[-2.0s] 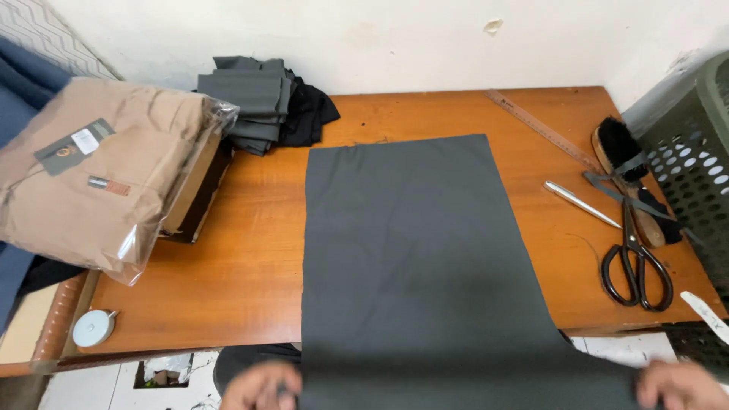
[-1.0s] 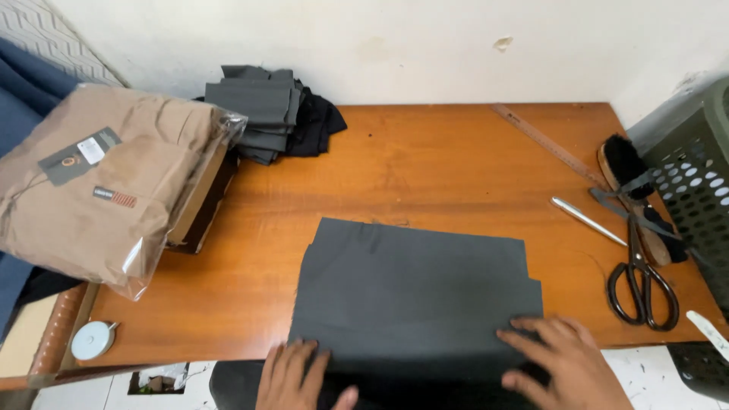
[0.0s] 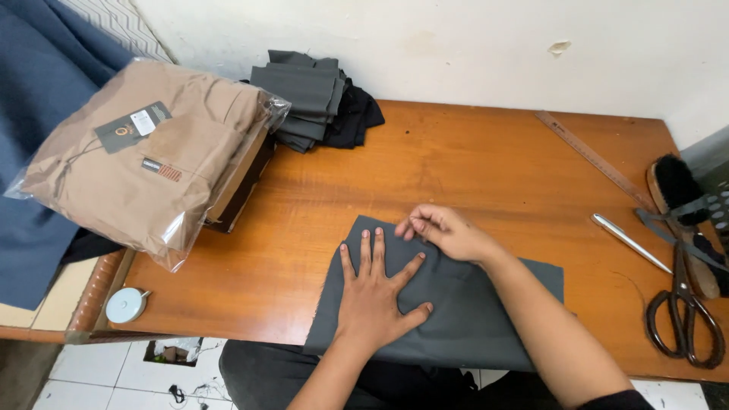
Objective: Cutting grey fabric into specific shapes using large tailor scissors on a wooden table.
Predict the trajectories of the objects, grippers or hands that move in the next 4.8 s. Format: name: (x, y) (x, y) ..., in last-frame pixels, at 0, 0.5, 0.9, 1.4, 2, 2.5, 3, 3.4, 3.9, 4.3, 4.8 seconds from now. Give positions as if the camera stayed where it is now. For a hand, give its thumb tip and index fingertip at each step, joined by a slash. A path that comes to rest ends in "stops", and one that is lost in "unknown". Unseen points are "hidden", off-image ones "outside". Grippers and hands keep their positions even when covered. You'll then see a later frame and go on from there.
large grey fabric piece: (433, 302) (432, 297) (433, 297) (434, 305) (433, 291) (428, 290) (428, 289) (426, 287) stops
clump of loose grey threads: hidden hidden hidden hidden hidden hidden (462, 201) hidden hidden hidden (451, 212)
left hand: (433, 305)/(423, 253) (432, 304)/(425, 252) (433, 303)/(426, 253) (433, 308)/(425, 254) (415, 235)/(415, 223) (399, 225)/(399, 212) (395, 231)/(395, 218) (377, 221)/(366, 212) (380, 212)/(354, 203) (378, 211)/(351, 201) (379, 213)/(361, 197)
right hand: (414, 219)/(407, 226) (433, 195)/(433, 202) (421, 226)/(423, 228) (431, 205)/(430, 211) (449, 193)/(448, 199) (467, 187)/(465, 193) (473, 187)/(470, 194) (445, 197)/(454, 203) (496, 173)/(482, 159) (446, 208)/(443, 225) (456, 196)/(454, 213)

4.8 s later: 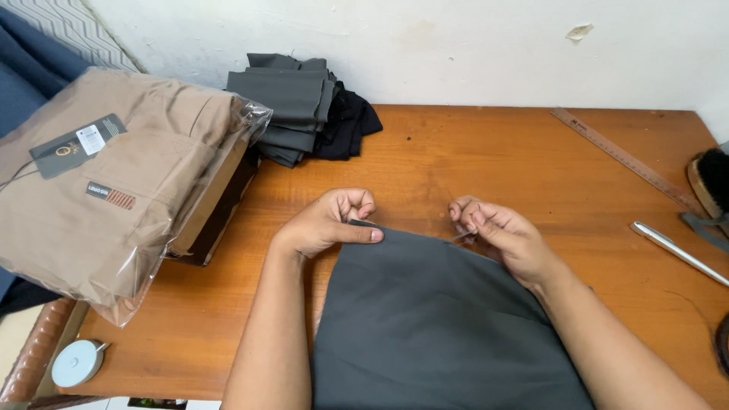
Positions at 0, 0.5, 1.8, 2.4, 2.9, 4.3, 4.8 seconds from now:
clump of loose grey threads: (469, 232) (484, 228) hidden hidden hidden hidden hidden
right hand: (475, 212)/(473, 234) (501, 195)/(498, 217) (469, 230)/(520, 239) (473, 230)/(531, 235) (524, 177)/(531, 161) (473, 217)/(506, 233) (499, 193)/(501, 213)

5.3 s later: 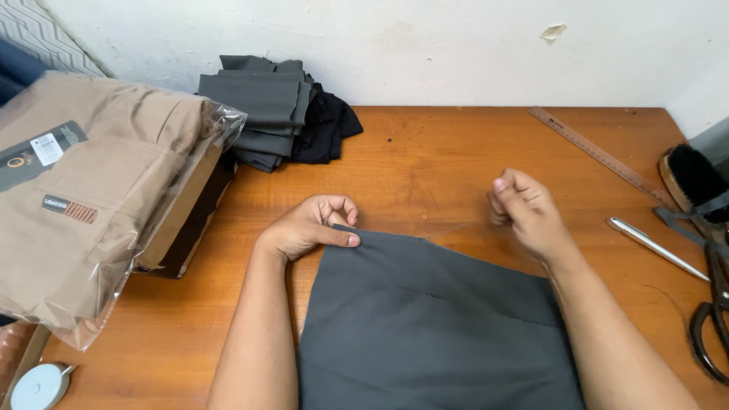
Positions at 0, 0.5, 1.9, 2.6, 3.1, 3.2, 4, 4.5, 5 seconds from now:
left hand: (356, 243)/(351, 225) (357, 243)/(354, 224) (358, 245)/(363, 223) (359, 247)/(366, 225) (365, 252)/(372, 235) (364, 253)/(372, 236) (361, 248)/(370, 228) stops
right hand: (496, 182)/(505, 198) (456, 229)/(480, 234) (470, 208)/(471, 231) (470, 206)/(468, 222) (430, 226)/(460, 254) (433, 220)/(465, 255) (438, 235)/(435, 226) (431, 237)/(428, 236) (439, 224)/(433, 229)

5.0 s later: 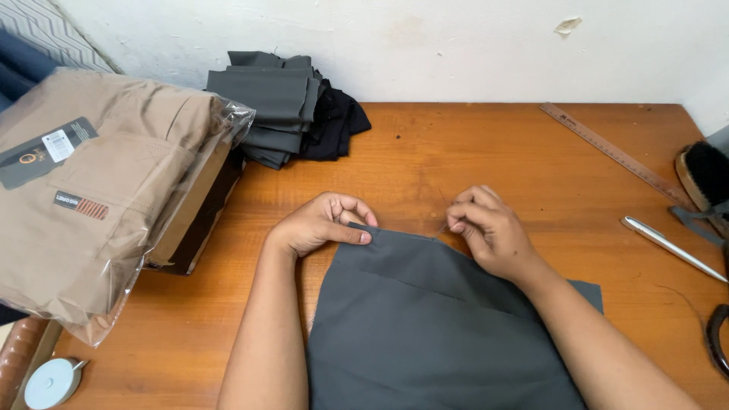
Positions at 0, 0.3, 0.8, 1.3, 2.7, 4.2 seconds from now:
left hand: (372, 244)/(377, 227) (370, 245)/(376, 226) (370, 245)/(378, 224) (375, 250)/(389, 222) (416, 306)/(412, 287) (385, 256)/(393, 246)
right hand: (450, 222)/(443, 227) (443, 234)/(444, 232) (440, 235)/(431, 235) (425, 246)/(418, 234) (490, 189)/(492, 173) (434, 249)/(426, 240)

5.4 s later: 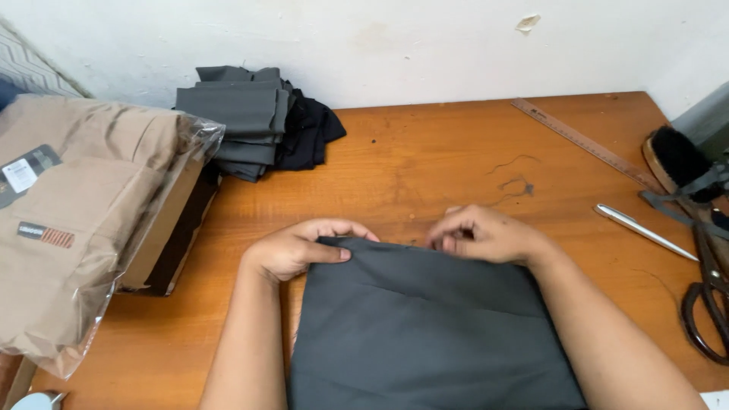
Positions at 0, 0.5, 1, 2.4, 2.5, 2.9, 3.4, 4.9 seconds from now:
large grey fabric piece: (424, 330) (434, 331) (434, 331) (423, 329) (422, 329) (422, 328) (424, 330) (382, 343)
left hand: (355, 256)/(376, 238) (352, 257)/(375, 236) (352, 257)/(374, 236) (356, 257)/(376, 236) (355, 256)/(375, 236) (351, 253)/(371, 238) (349, 250)/(371, 233) (393, 317)/(416, 245)
right hand: (439, 237)/(430, 248) (478, 259)/(472, 261) (473, 250)/(468, 257) (409, 234)/(404, 236) (409, 231)/(404, 236) (424, 215)/(414, 219) (429, 235)/(428, 237) outside

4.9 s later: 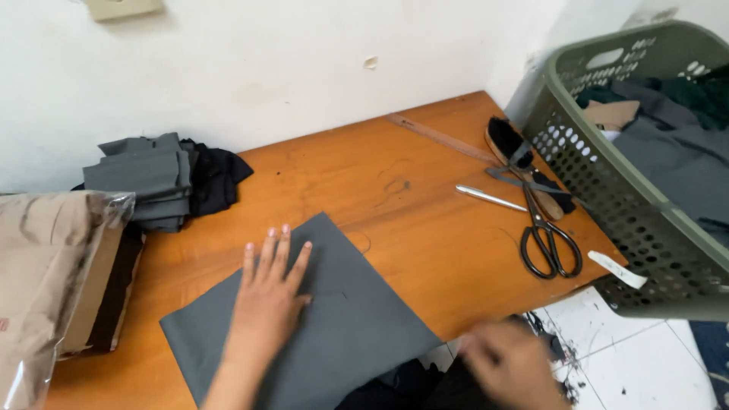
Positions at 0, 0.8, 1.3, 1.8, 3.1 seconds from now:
large grey fabric piece: (302, 328) (268, 319) (266, 317) stops
large black tailor scissors: (542, 228) (550, 241) (499, 360) (448, 392) (429, 397)
left hand: (312, 308)/(312, 248) (328, 319)/(322, 271) outside (367, 393)/(363, 389) (393, 380)/(396, 382)
right hand: (468, 344)/(472, 342) (560, 269)/(571, 242) (508, 370)/(477, 352) (450, 404)/(430, 396) outside/(414, 386)

